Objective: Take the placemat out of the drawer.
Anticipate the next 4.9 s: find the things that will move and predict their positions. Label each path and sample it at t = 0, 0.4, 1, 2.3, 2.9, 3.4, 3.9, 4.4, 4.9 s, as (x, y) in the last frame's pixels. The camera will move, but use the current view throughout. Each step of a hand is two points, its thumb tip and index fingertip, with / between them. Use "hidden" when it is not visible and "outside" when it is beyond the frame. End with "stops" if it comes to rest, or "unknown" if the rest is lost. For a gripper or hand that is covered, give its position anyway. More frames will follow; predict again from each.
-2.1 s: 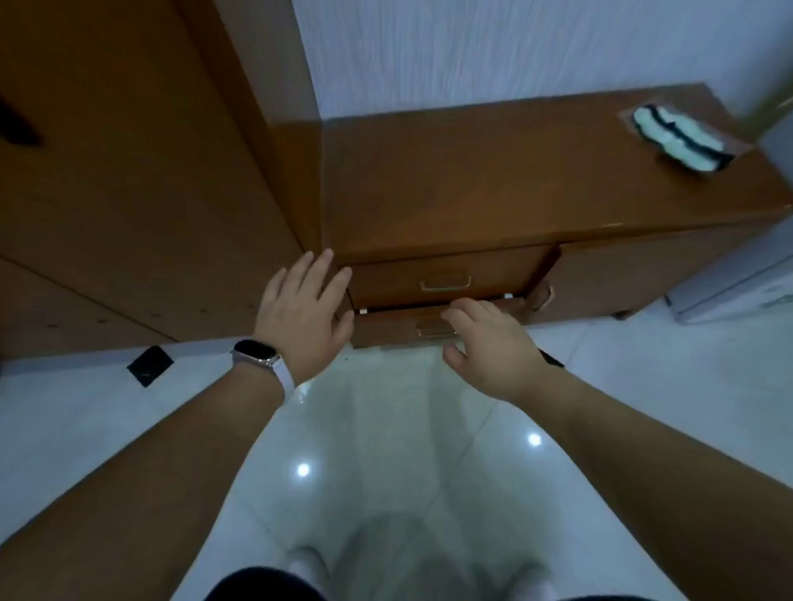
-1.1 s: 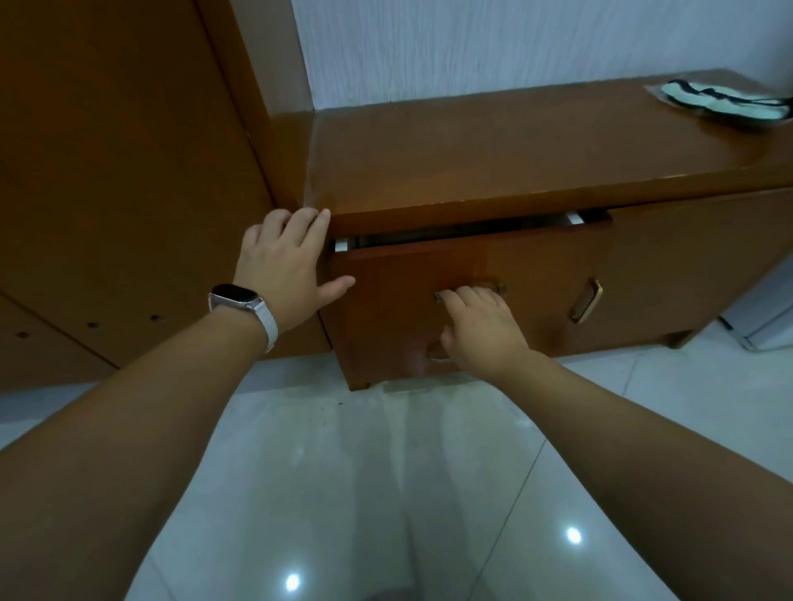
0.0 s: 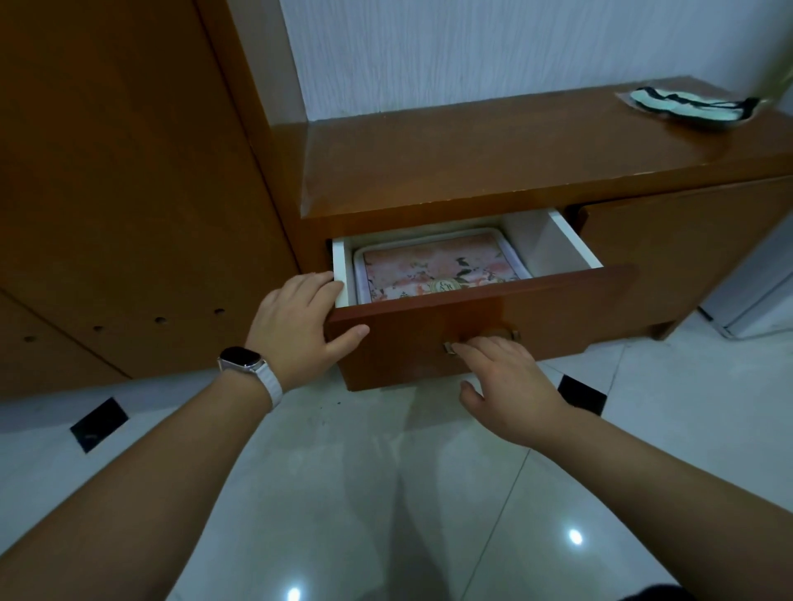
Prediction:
wooden drawer with brass handle: (471, 299) (477, 319) (482, 335) (469, 371) stops
stack of floral placemats: (440, 270) (440, 270) (440, 270) (440, 270) (464, 288) (468, 292) (466, 295) (471, 261) (488, 217)
pink floral placemat: (440, 270) (440, 270) (440, 270) (440, 270) (464, 285) (466, 283) (457, 266) (466, 238) hidden
left hand: (364, 323)/(337, 291) (369, 355)/(342, 314) (370, 386)/(341, 341) (461, 345)/(460, 305) (462, 339)/(453, 329) (467, 330)/(451, 320) (421, 316)/(427, 296) (396, 298)/(404, 273) (392, 251)/(400, 218)
right hand: (466, 386)/(455, 348) (475, 404)/(462, 378) (480, 434)/(465, 399) (500, 337)/(482, 322) (493, 342)/(469, 315) (508, 337)/(507, 335) (531, 307)/(519, 284) (542, 260)/(544, 242) (566, 234)/(576, 214)

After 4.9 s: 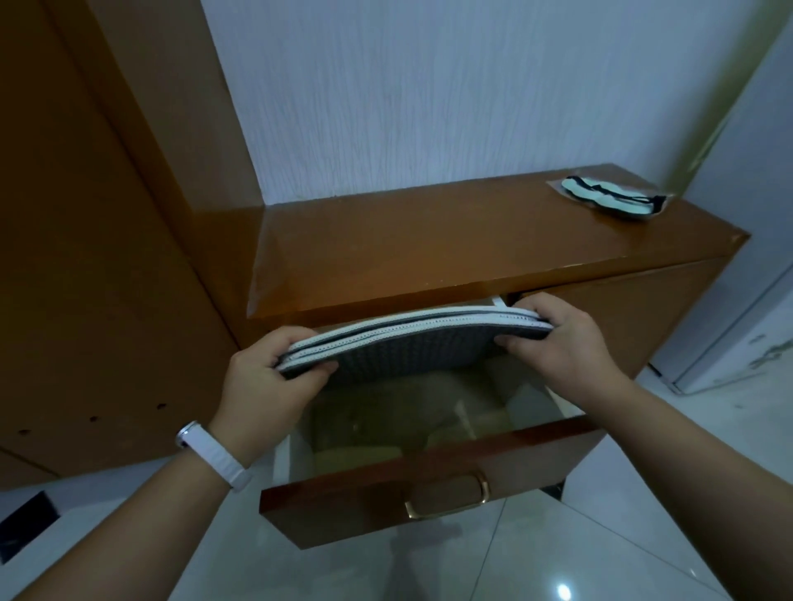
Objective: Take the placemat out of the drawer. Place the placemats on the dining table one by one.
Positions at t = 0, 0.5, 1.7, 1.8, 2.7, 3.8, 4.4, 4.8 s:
stack of floral placemats: (415, 344) outside hidden hidden hidden hidden hidden hidden
right hand: (499, 340)/(505, 324) outside unknown

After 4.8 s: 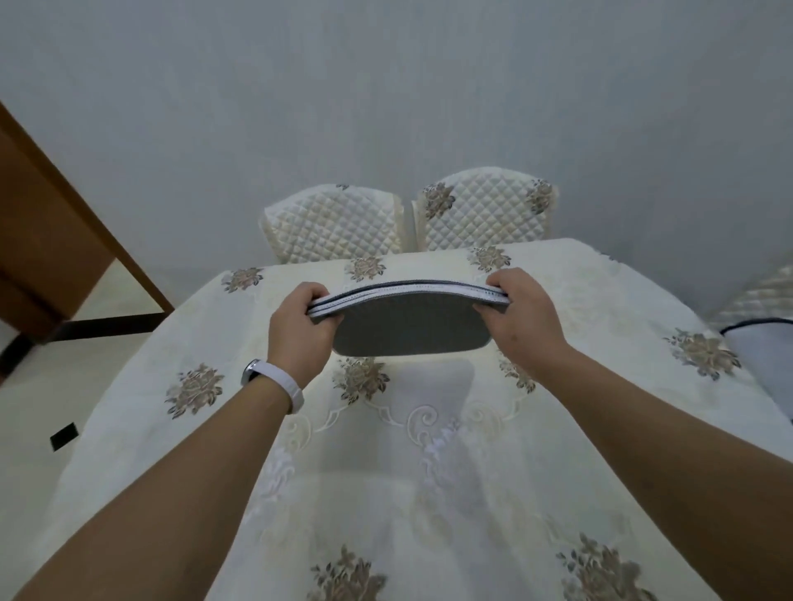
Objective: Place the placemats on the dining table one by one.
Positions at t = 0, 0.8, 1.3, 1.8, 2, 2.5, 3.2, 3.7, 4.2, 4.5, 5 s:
stack of floral placemats: (410, 318) (419, 398) stops
pink floral placemat: hidden (419, 386) (420, 394) (421, 392) (424, 389) (425, 384) (472, 404) (568, 526) outside outside outside
left hand: (339, 310)/(334, 305) (361, 467)/(368, 453) (377, 453)/(368, 450) (359, 427)/(344, 409) (360, 407)/(341, 394) (369, 394)/(358, 385) (383, 416)/(373, 396) (446, 527)/(429, 499) outside outside outside
right hand: (480, 303)/(486, 295) (503, 462)/(490, 442) (476, 455)/(485, 431) (491, 421)/(504, 395) (491, 399)/(504, 378) (487, 391)/(492, 378) (561, 417)/(567, 399) (722, 580)/(733, 555) outside outside unknown

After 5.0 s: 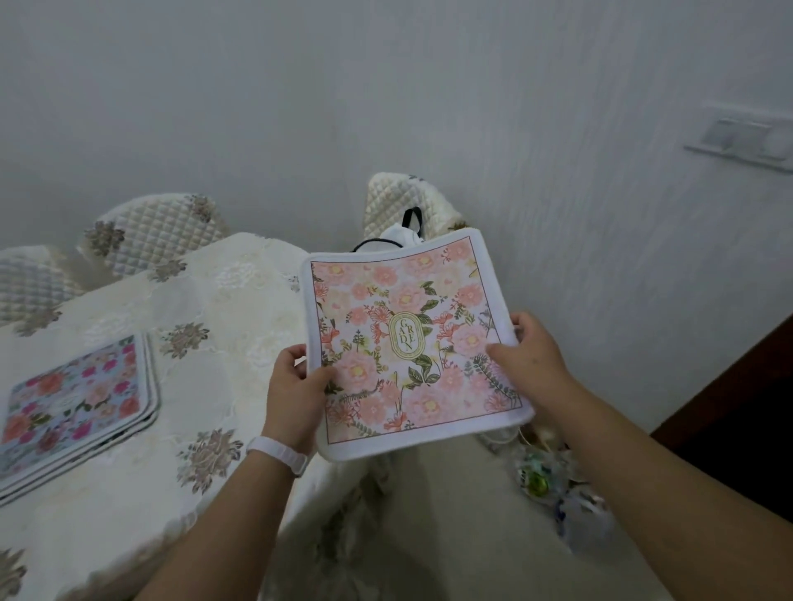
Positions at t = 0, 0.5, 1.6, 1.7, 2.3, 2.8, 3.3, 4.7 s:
pink floral placemat: (408, 337) (407, 296) (305, 256) (292, 259) (272, 289) (286, 306) stops
left hand: (332, 371)/(320, 354) (344, 329)/(332, 321) (278, 282)/(268, 282) (273, 283)/(263, 285) (286, 303)/(277, 307) (308, 318)/(300, 321) (295, 312)/(273, 325) (335, 292)/(309, 307)
right hand: (488, 342)/(495, 325) (474, 286)/(477, 271) (344, 223)/(338, 215) (328, 223)/(323, 216) (278, 240)/(269, 238) (286, 260)/(280, 259) (296, 284)/(279, 285) (316, 296)/(297, 299)

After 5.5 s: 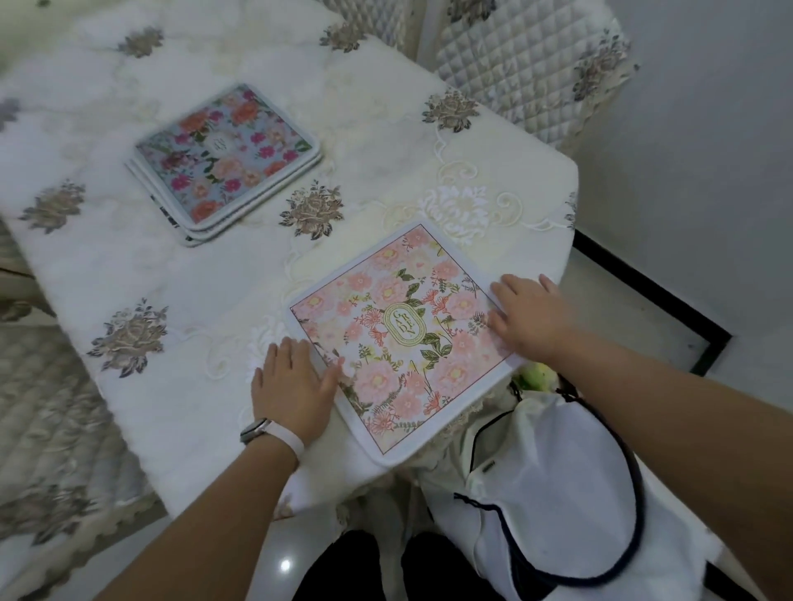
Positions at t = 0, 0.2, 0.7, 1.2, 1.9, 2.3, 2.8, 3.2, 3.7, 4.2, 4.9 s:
left hand: (333, 361)/(304, 343) (310, 375)/(287, 347) (183, 389)/(170, 354) outside outside outside outside outside outside outside (25, 121)/(63, 118)
right hand: (495, 306)/(498, 298) (458, 301)/(456, 280) (270, 310)/(266, 265) outside outside outside outside outside outside outside (80, 176)/(124, 177)

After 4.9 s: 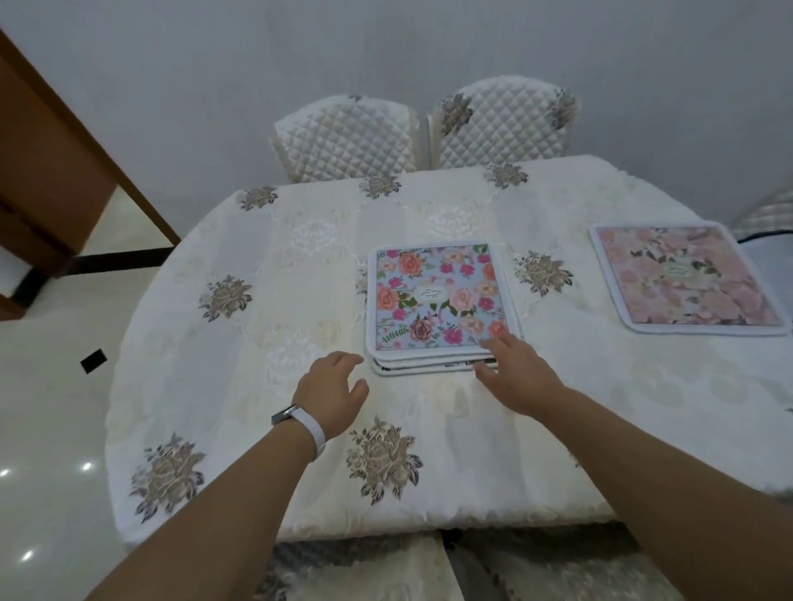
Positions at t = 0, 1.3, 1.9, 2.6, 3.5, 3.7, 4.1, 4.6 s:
blue floral placemat: (437, 296) (442, 325) (453, 343) (410, 386) (55, 542) outside outside outside
left hand: (363, 380)/(358, 361) (429, 393)/(416, 381) (368, 326)/(379, 322) (325, 394)/(316, 373) outside outside outside outside
right hand: (476, 362)/(484, 341) (471, 361)/(486, 349) (524, 376)/(520, 354) (490, 370)/(480, 351) (92, 519)/(98, 501) outside outside outside

